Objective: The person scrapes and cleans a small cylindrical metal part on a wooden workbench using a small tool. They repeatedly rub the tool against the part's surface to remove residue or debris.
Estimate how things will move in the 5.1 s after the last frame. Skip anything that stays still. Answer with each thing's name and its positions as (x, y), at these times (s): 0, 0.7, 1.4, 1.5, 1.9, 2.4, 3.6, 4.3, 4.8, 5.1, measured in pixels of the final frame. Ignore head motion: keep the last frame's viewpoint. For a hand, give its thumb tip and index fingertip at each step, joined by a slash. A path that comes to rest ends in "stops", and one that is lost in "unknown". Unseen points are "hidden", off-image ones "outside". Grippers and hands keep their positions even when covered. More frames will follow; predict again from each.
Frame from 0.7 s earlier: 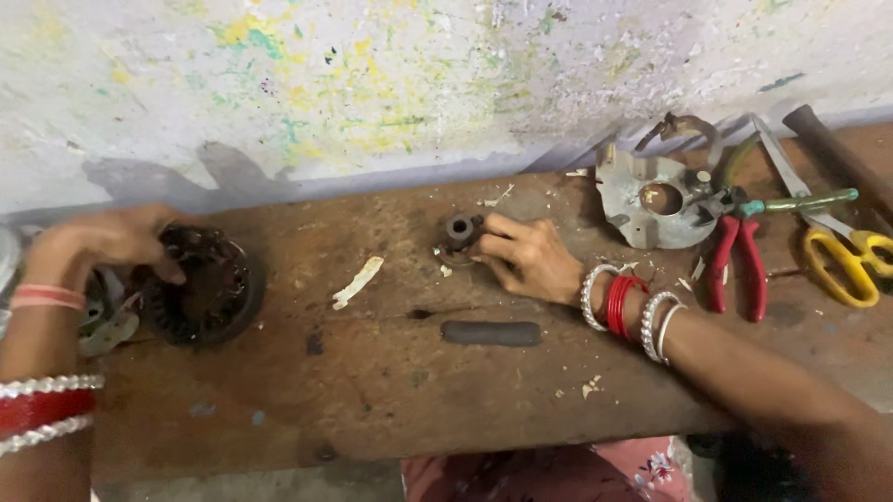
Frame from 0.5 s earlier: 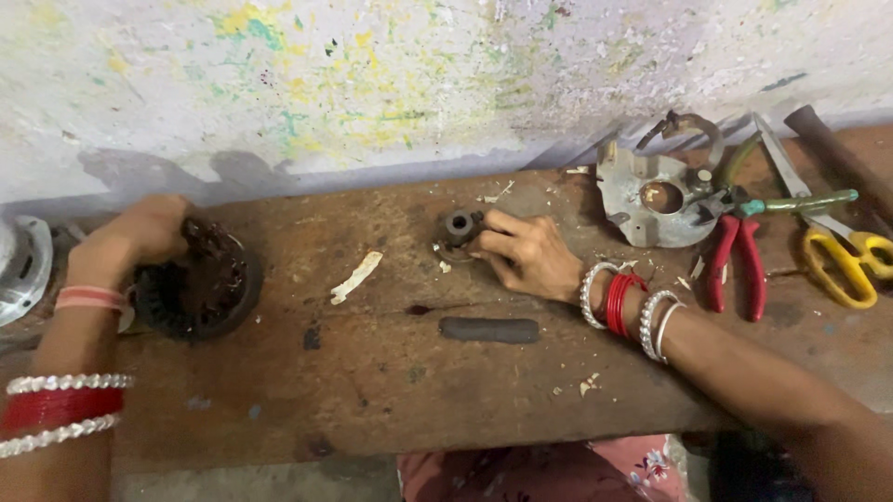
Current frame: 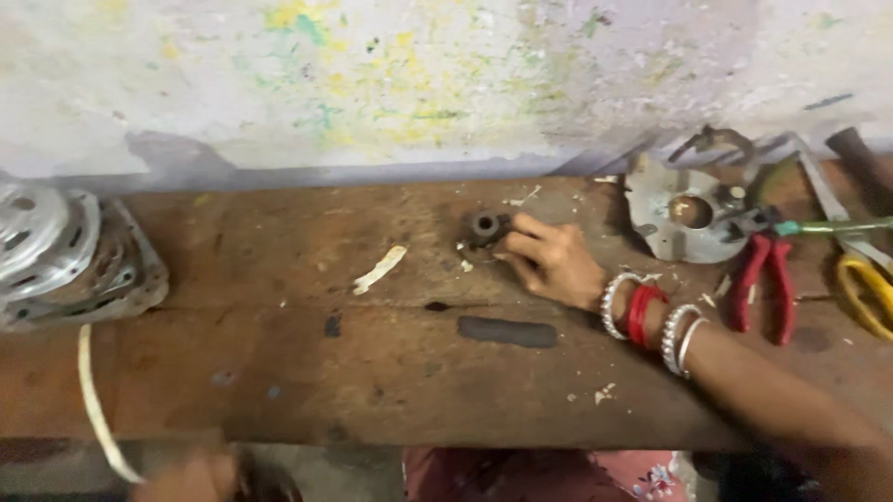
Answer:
left hand: (212, 477)/(219, 455) outside (437, 314)/(427, 217) (462, 282)/(473, 180) (480, 278)/(485, 218) (482, 278)/(486, 223) (486, 273)/(484, 220) (488, 274)/(488, 221) (486, 273)/(486, 221) (491, 274)/(487, 203)
right hand: (510, 255)/(506, 249) (509, 252)/(507, 245) (523, 253)/(514, 240) (531, 249)/(517, 239) (518, 254)/(496, 248) (535, 262)/(510, 243) (522, 261)/(500, 250) (533, 251)/(518, 245) (542, 247)/(519, 246) (560, 248)/(538, 236)

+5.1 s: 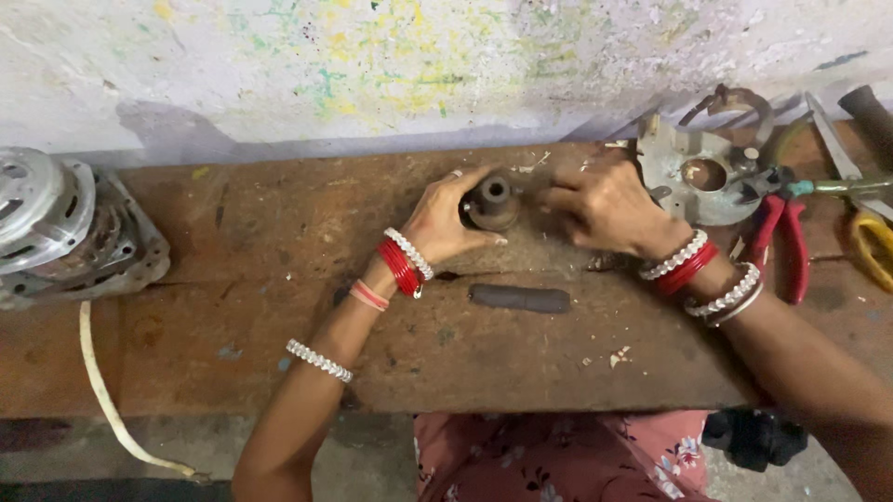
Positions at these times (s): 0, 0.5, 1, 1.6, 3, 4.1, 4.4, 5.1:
right hand: (569, 213)/(547, 200) (573, 196)/(556, 190) (576, 174)/(567, 160) (588, 151)/(567, 132) (545, 200)/(533, 188) (544, 203)/(527, 195) (549, 208)/(528, 195) (549, 212)/(528, 195)

